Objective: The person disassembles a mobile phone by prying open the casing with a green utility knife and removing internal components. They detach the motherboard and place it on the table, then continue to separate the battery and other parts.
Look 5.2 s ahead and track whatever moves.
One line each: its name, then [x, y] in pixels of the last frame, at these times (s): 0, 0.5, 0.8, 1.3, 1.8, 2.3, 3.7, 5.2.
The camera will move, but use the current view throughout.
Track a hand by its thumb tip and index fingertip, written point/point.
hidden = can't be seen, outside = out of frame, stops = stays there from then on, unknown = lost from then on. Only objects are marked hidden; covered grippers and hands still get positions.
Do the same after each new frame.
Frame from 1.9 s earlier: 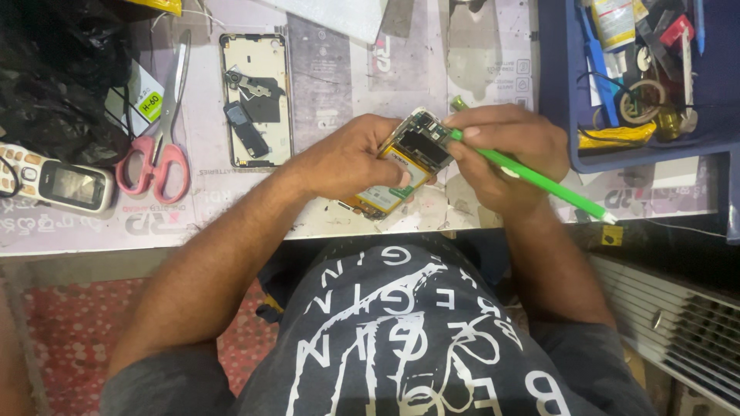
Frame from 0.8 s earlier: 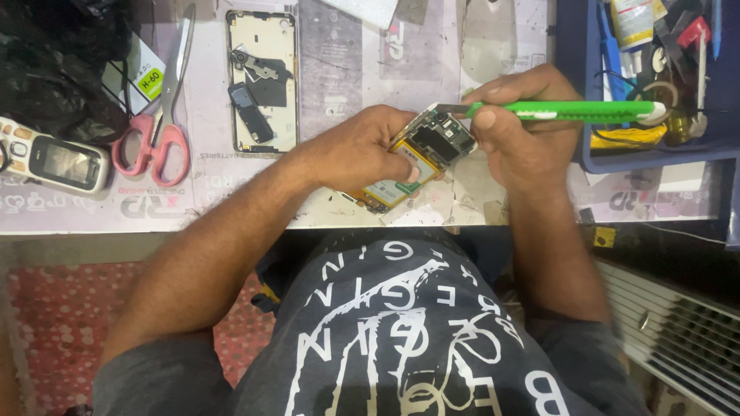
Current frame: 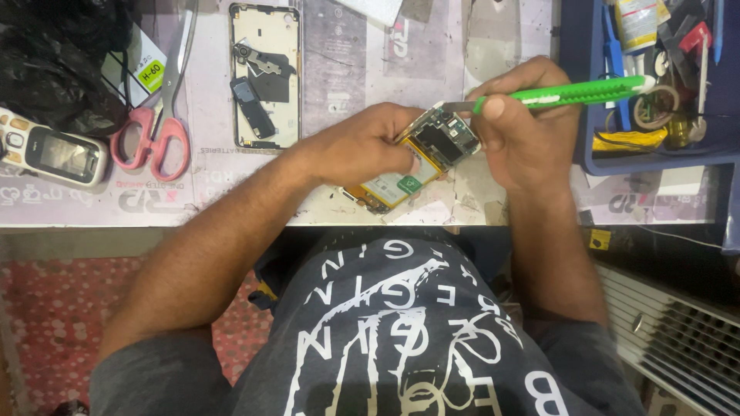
green utility knife: [553, 96] [540, 87] [536, 83] [529, 82] [541, 85] [538, 84] [529, 82] [557, 206]
left hand: [410, 170]/[444, 155] [406, 158]/[447, 147] [408, 158]/[449, 144] [411, 160]/[452, 140] [415, 155]/[449, 135] [417, 154]/[449, 135] [418, 144]/[419, 115] [412, 141]/[414, 118]
right hand: [494, 103]/[504, 93] [492, 95]/[497, 91] [494, 95]/[492, 95] [494, 94]/[489, 96] [499, 100]/[500, 96] [498, 97]/[497, 94] [492, 90]/[488, 91] [519, 161]/[550, 160]

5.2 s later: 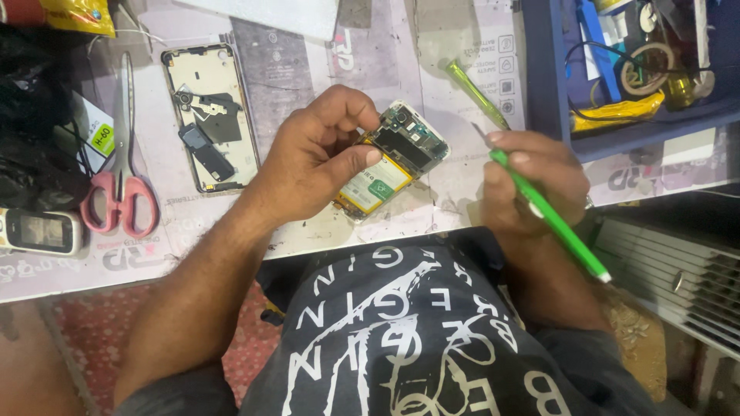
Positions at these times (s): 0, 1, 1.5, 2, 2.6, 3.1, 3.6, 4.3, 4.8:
green utility knife: [542, 206] [542, 200] [539, 198] [548, 200] [547, 197] [548, 197] [530, 191] [498, 141] [501, 158]
phone motherboard with black shield: [407, 136] [409, 136] [404, 132] [416, 148] [414, 142] [413, 139] [413, 138] [406, 121] [409, 127]
right hand: [496, 160]/[528, 156] [492, 153]/[524, 151] [486, 154]/[519, 148] [496, 157]/[528, 151] [493, 158]/[529, 147] [495, 154]/[529, 148] [509, 169]/[519, 132] [435, 122]/[458, 88] [450, 127]/[463, 102]

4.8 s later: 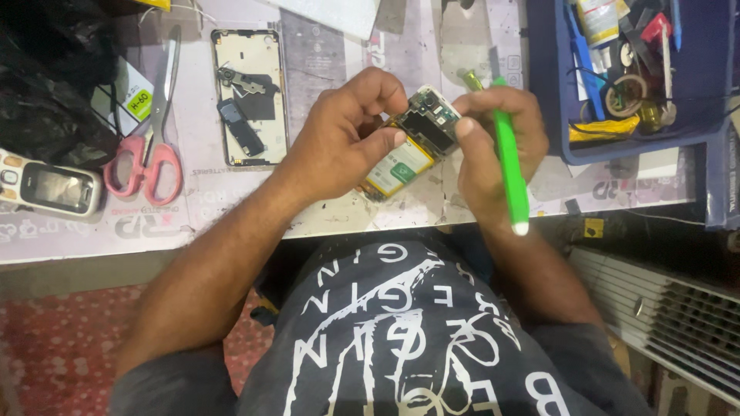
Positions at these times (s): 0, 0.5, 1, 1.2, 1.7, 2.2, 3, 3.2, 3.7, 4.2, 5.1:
opened smartphone body with yellow-edged battery: [408, 146] [404, 162] [409, 149] [409, 149] [407, 148] [406, 150] [411, 144] [411, 144] [411, 143] [410, 143] [399, 135]
green utility knife: [509, 153] [520, 171] [521, 158] [521, 158] [519, 156] [521, 156] [524, 154] [526, 155] [524, 154] [523, 155] [472, 149]
phone motherboard with black shield: [430, 120] [437, 133] [435, 122] [436, 121] [434, 121] [434, 121] [436, 118] [436, 120] [433, 121] [431, 120] [420, 104]
left hand: [401, 135]/[401, 112] [403, 143]/[406, 113] [406, 138]/[405, 108] [404, 136]/[403, 109] [404, 136]/[403, 109] [403, 136]/[403, 106] [401, 133]/[402, 105] [401, 134]/[404, 106] [400, 134]/[403, 108] [399, 133]/[401, 108] [394, 124]/[398, 98]
right hand: [466, 124]/[478, 102] [485, 141]/[496, 122] [483, 123]/[499, 106] [483, 124]/[500, 107] [484, 123]/[498, 105] [489, 127]/[498, 104] [492, 125]/[502, 104] [493, 130]/[505, 106] [486, 130]/[499, 111] [484, 129]/[498, 112] [411, 128]/[457, 111]

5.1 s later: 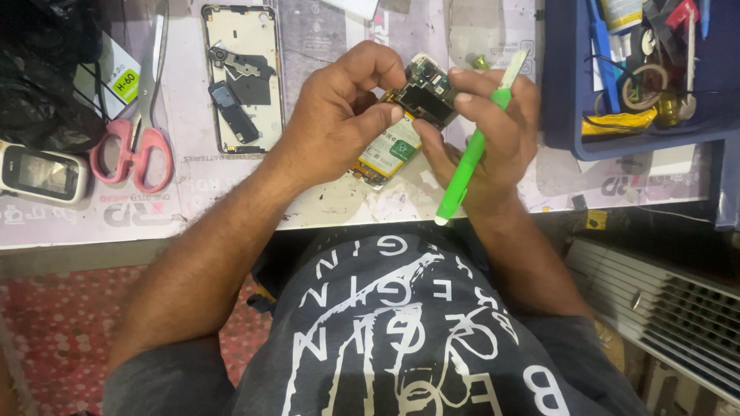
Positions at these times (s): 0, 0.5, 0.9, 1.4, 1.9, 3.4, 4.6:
opened smartphone body with yellow-edged battery: [402, 125] [401, 128] [402, 125] [410, 117] [421, 122] [416, 126] [401, 125]
green utility knife: [479, 143] [477, 146] [477, 142] [492, 153] [498, 164] [504, 152] [494, 148]
phone motherboard with black shield: [425, 92] [427, 94] [426, 92] [435, 96] [445, 103] [448, 92] [427, 94]
left hand: [397, 113]/[402, 85] [398, 111]/[398, 90] [397, 109]/[391, 76] [406, 129]/[398, 52] [413, 141]/[406, 58] [399, 136]/[410, 65] [390, 109]/[404, 70]
right hand: [415, 118]/[465, 102] [421, 115]/[467, 106] [414, 115]/[468, 99] [432, 118]/[484, 110] [436, 128]/[495, 122] [440, 119]/[496, 107] [422, 129]/[490, 110]

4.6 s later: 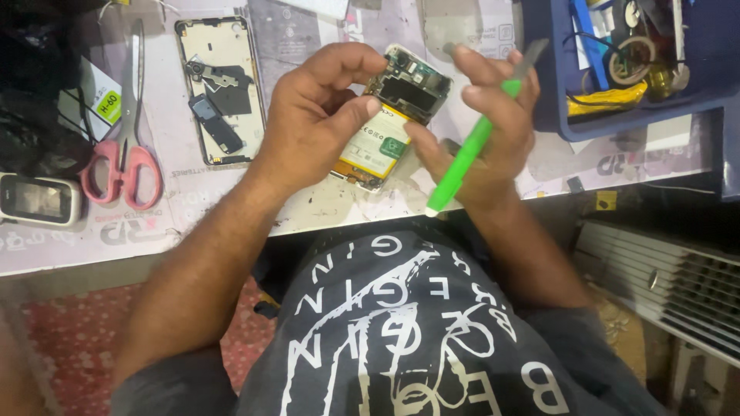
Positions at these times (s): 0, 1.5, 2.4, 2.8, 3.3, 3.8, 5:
opened smartphone body with yellow-edged battery: [386, 120] [392, 118] [377, 132] stops
green utility knife: [481, 135] [494, 133] [456, 129] [455, 129] [470, 134] [510, 132] [454, 143]
phone motherboard with black shield: [409, 86] [411, 87] [402, 94] [405, 92] [394, 89] [397, 56] [408, 68]
left hand: [374, 105]/[383, 64] [375, 111]/[384, 68] [379, 107]/[396, 59] [374, 105]/[396, 60] [369, 103]/[381, 58] [377, 92]/[373, 26] [389, 97]/[389, 31]
right hand: [408, 122]/[472, 96] [437, 121]/[476, 91] [419, 125]/[443, 88] [415, 127]/[445, 85] [435, 115]/[462, 79] [455, 110]/[502, 84] [425, 105]/[448, 37]

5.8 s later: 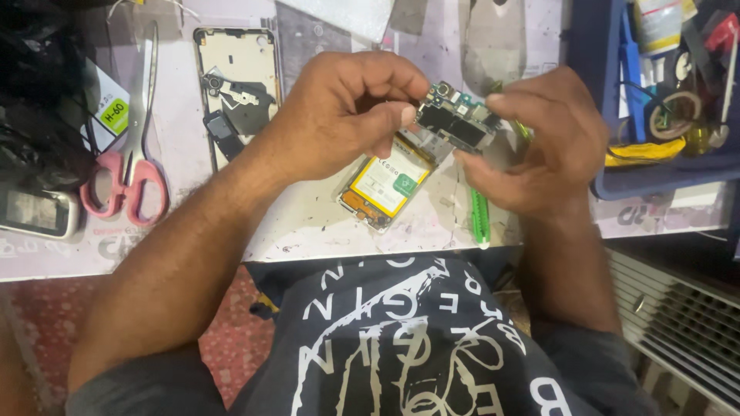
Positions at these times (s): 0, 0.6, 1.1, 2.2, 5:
phone motherboard with black shield: [458, 119] [459, 112] [459, 117] [452, 134] [434, 135]
left hand: [404, 111]/[426, 95] [409, 109]/[430, 94] [409, 110]/[429, 96] [417, 130]/[428, 121] [412, 127]/[416, 122]
right hand: [459, 142]/[499, 98] [456, 133]/[494, 88] [457, 142]/[498, 100] [445, 158]/[474, 141] unknown

